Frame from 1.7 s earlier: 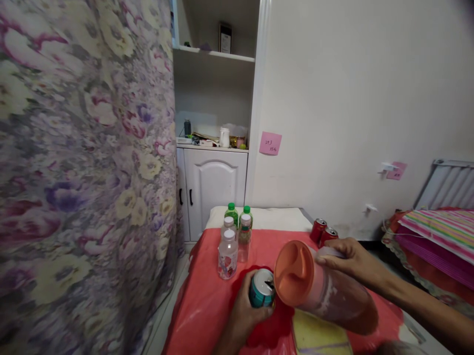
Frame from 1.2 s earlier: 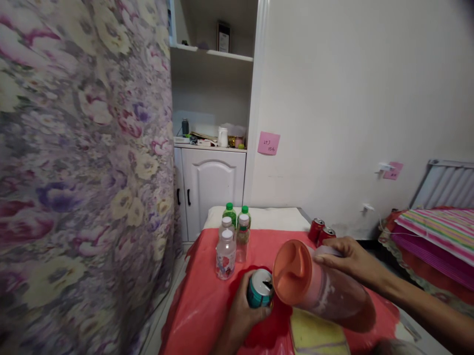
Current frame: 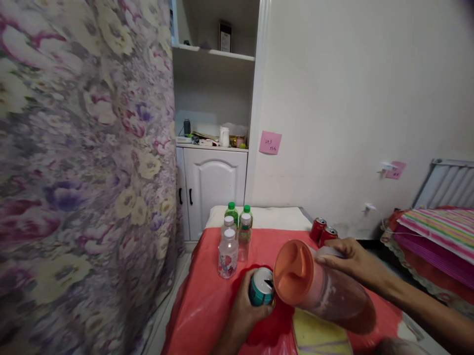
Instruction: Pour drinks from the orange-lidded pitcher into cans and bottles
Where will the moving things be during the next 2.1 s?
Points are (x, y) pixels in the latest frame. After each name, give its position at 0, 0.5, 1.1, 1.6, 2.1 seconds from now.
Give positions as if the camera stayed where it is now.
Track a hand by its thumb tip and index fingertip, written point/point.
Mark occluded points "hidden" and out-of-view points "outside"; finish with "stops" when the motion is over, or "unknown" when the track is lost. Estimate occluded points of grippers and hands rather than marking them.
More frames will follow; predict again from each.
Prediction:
orange-lidded pitcher: (322, 289) (321, 292) (325, 287) (325, 265) (317, 267)
left hand: (271, 309)/(265, 273) (272, 308)/(264, 272) (269, 301)/(259, 270) (268, 292)/(256, 269) (266, 292)/(251, 269)
right hand: (315, 256)/(337, 265) (316, 258)/(338, 268) (342, 251)/(360, 273) (356, 257)/(361, 277) (346, 258)/(350, 276)

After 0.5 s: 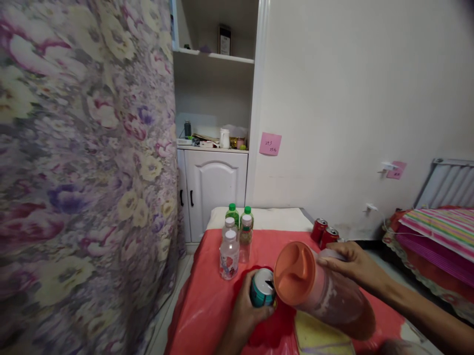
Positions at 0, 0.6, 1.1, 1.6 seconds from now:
orange-lidded pitcher: (322, 292) (327, 288) (327, 265) (318, 268)
left hand: (274, 309)/(265, 273) (271, 302)/(260, 271) (270, 293)/(258, 270) (268, 293)/(253, 270)
right hand: (317, 258)/(339, 268) (344, 251)/(361, 273) (358, 257)/(363, 277) (348, 259)/(352, 277)

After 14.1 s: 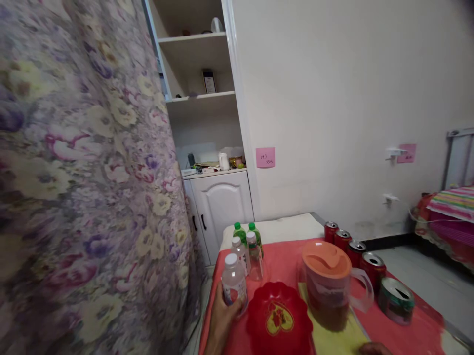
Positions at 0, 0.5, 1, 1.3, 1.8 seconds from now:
clear white-capped bottle with pink and blue label: (235, 287) (263, 306) (268, 306) (268, 307) (271, 309)
left hand: (242, 295)/(231, 278) (272, 324)/(261, 293) (281, 322)/(266, 292) (280, 320)/(264, 292) (280, 317)/(265, 293)

